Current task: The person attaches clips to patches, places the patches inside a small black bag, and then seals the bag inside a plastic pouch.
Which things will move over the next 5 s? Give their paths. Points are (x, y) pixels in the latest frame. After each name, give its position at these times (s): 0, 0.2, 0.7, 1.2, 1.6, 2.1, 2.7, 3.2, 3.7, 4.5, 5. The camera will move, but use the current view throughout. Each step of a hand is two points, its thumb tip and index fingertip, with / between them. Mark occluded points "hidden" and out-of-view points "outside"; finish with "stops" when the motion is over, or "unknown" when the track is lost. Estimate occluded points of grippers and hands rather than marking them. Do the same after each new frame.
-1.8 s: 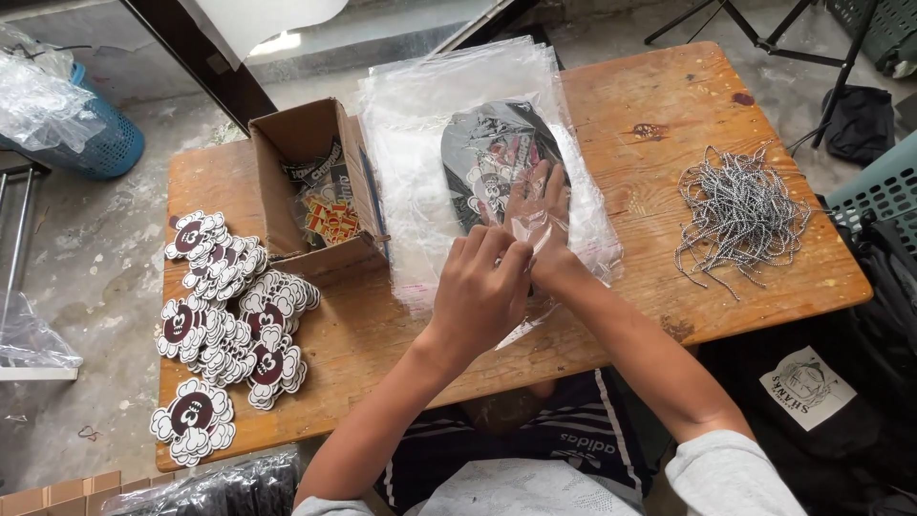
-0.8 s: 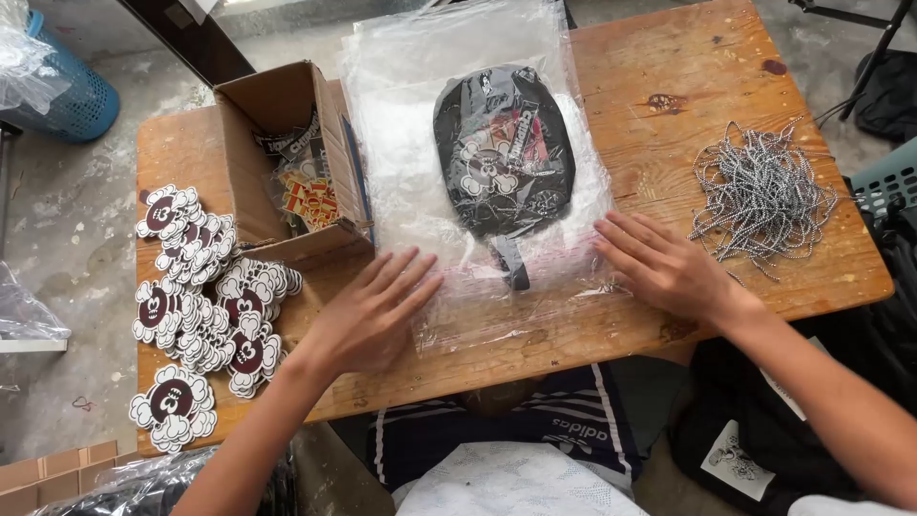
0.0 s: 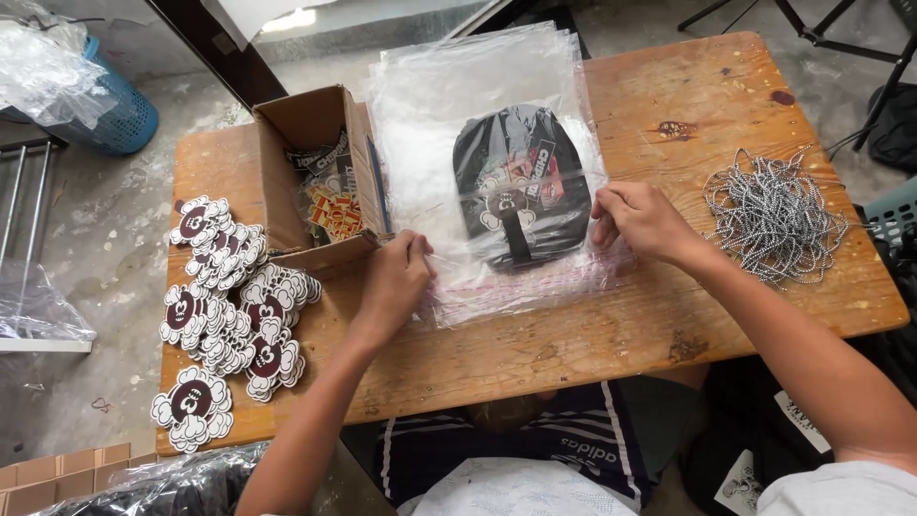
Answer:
black pouch with red print: (520, 186) (520, 186) (520, 186) (520, 186) (534, 187) (525, 179) (355, 351) outside outside outside outside
clear plastic bag: (504, 186) (507, 187) (516, 190) (517, 191) (517, 189) (510, 184) (371, 289) outside outside outside outside
left hand: (427, 239)/(438, 259) (429, 235)/(424, 241) (422, 231)/(412, 225) (479, 272)/(493, 230) (495, 272)/(530, 228) (505, 230)/(519, 183) (340, 338)/(284, 285) outside outside outside outside/(302, 508)
right hand: (599, 190)/(595, 220) (595, 194)/(592, 225) (605, 194)/(600, 224) (603, 200)/(601, 229) (599, 181)/(608, 221) (516, 235)/(517, 201) (532, 248)/(514, 218) (193, 509)/(195, 475) outside outside (390, 458)/(376, 454)

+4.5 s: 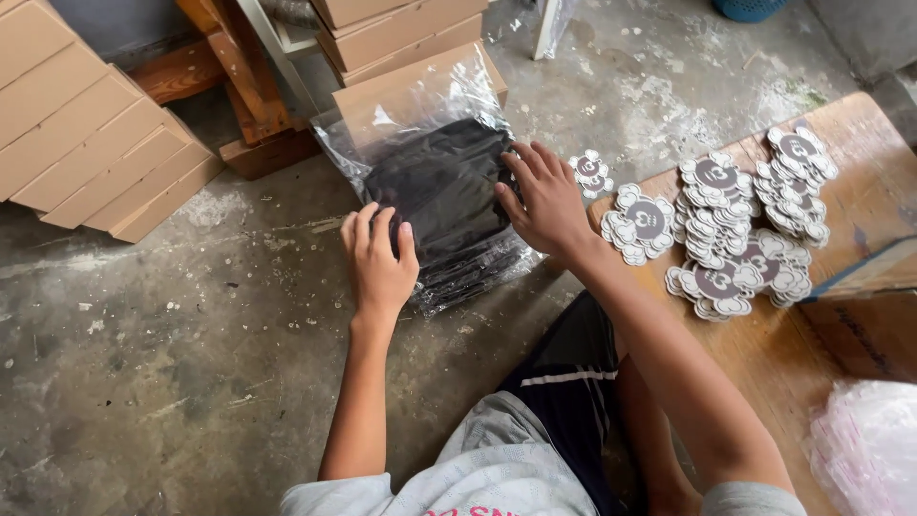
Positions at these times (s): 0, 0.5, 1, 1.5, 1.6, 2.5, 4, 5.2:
black pouch with red print: (441, 186) (520, 214) stops
clear plastic bag: (430, 166) (515, 191) stops
left hand: (403, 224)/(391, 213) (731, 455)/(747, 455) outside outside outside outside outside outside
right hand: (498, 185)/(503, 157) outside/(793, 502) outside outside outside outside outside outside

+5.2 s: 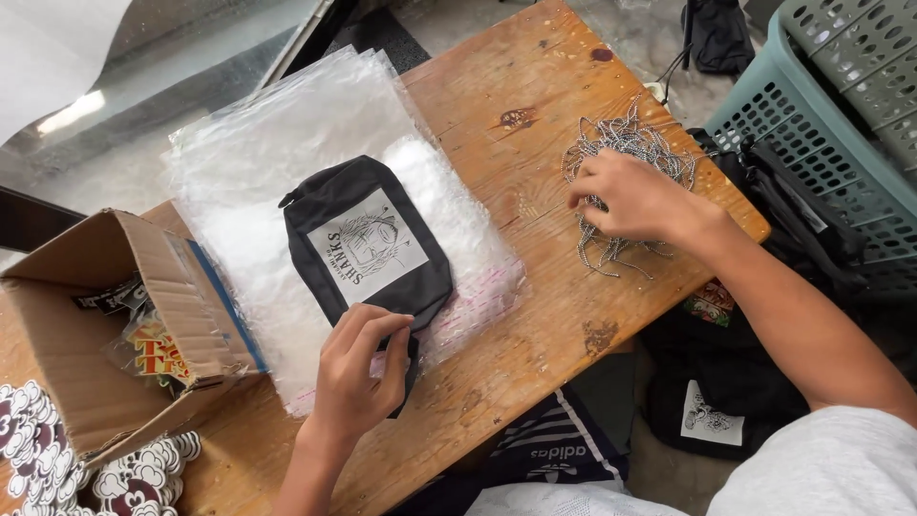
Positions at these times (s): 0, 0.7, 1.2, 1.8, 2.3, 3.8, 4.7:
silver ball chain: hidden hidden (483, 250) outside (181, 505) (401, 257) (369, 278)
skull and crossbones patch: hidden hidden hidden outside outside (267, 340) (334, 319)
left hand: (401, 327)/(407, 326) (416, 350)/(424, 346) (310, 488)/(313, 483) outside outside (307, 317)/(277, 344) (348, 314)/(342, 298)
right hand: (582, 214)/(575, 209) (591, 207)/(592, 206) (501, 267)/(476, 268) outside outside/(195, 509) (372, 224)/(374, 227) (375, 281)/(370, 277)

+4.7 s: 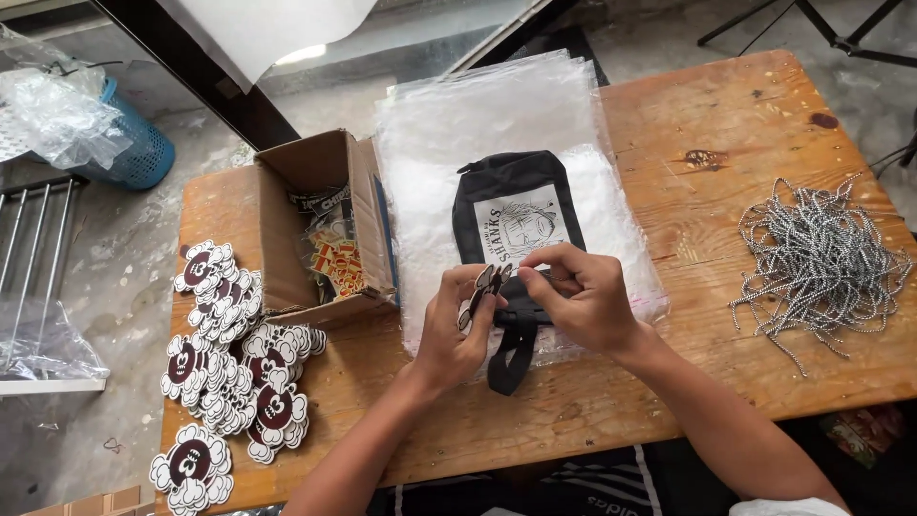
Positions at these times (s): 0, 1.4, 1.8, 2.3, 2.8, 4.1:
silver ball chain: (521, 268) (516, 280) (521, 290) (537, 250) (513, 270) (549, 304)
left hand: (490, 293)/(494, 276) (486, 298)/(483, 297) (489, 302)/(491, 305) (478, 295)/(489, 300) (483, 294)/(479, 295) (510, 321)/(535, 314)
right hand: (525, 273)/(523, 267) (515, 289)/(504, 267) (524, 291)/(513, 292) (557, 233)/(550, 234) (521, 268)/(510, 263) (558, 312)/(558, 315)

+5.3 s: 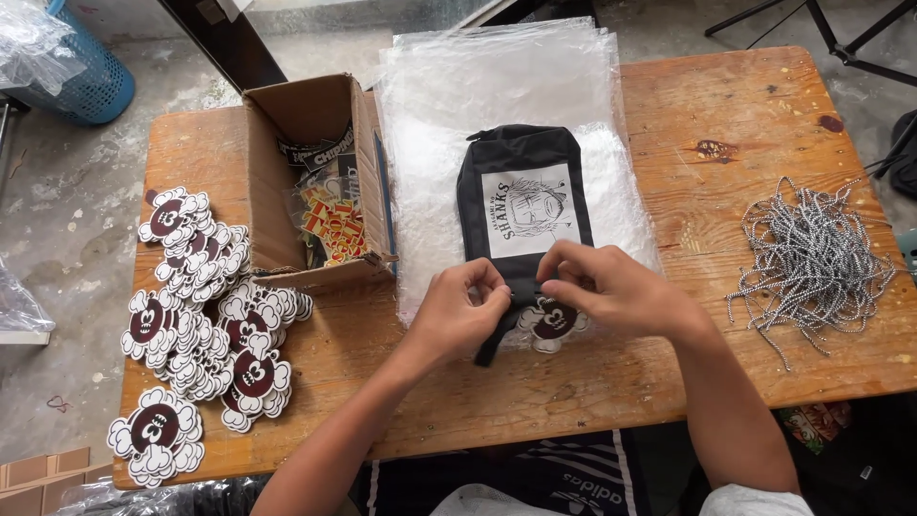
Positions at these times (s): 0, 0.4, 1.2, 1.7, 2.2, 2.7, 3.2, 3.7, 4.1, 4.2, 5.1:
silver ball chain: (527, 291) (548, 279) (524, 269) (512, 268) (520, 283) stops
left hand: (504, 291)/(508, 294) (498, 267)/(502, 277) (513, 271)/(517, 263) (507, 274)/(509, 272) (518, 277)/(516, 267) (514, 278)/(523, 262) (506, 280)/(505, 288) (518, 278)/(522, 285) (523, 283)/(534, 278) (520, 283)/(528, 281) (513, 282)/(515, 283)
right hand: (549, 290)/(544, 285) (573, 262)/(562, 271) (538, 253)/(525, 241) (517, 276)/(515, 266) (528, 283)/(532, 287) (519, 275)/(522, 279) (531, 277)/(531, 280) (529, 291)/(526, 298) (528, 277)/(529, 293) stops

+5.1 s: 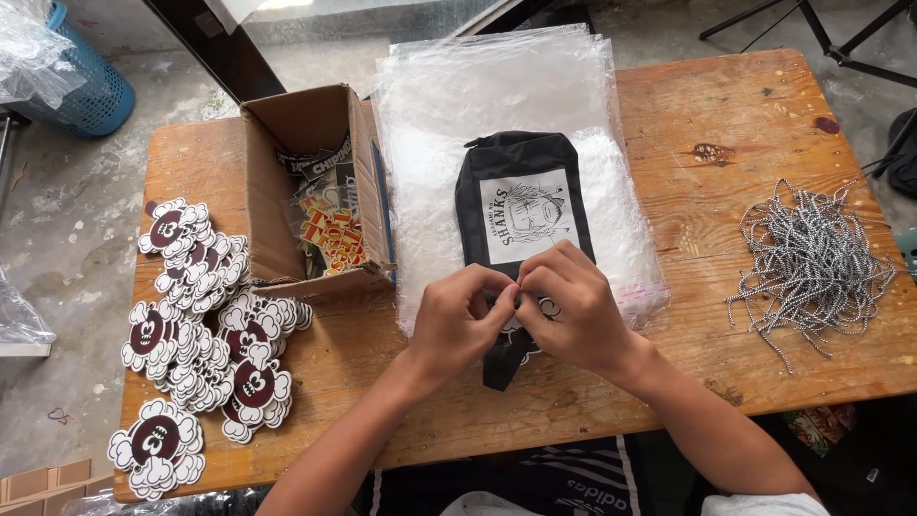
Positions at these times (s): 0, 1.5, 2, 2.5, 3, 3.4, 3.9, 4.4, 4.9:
black pouch with Shanks label: (523, 212) (523, 212) (523, 212) (523, 212) (522, 226) (543, 211) (612, 280) (655, 339) (676, 356)
silver ball chain: (517, 288) (517, 277) (521, 284) (520, 287) (515, 297) (553, 299) (615, 380) (679, 416) (724, 442)
skull and crossbones patch: (533, 318) (533, 318) (533, 318) (562, 299) (511, 269) (547, 272) (630, 364) (681, 392) (718, 410)
left hand: (512, 288)/(514, 288) (512, 278)/(513, 280) (505, 280)/(505, 282) (501, 285)/(496, 281) (483, 268)/(445, 230) (492, 238)/(469, 234) (609, 323)/(582, 348) (510, 324)/(504, 307) (502, 318)/(499, 299)
right hand: (528, 286)/(526, 300) (525, 272)/(521, 276) (535, 315)/(544, 281) (543, 264)/(531, 261) (553, 266)/(593, 245) (614, 233)/(627, 206) (652, 356)/(646, 316) (708, 401)/(709, 369) (770, 430)/(741, 378)

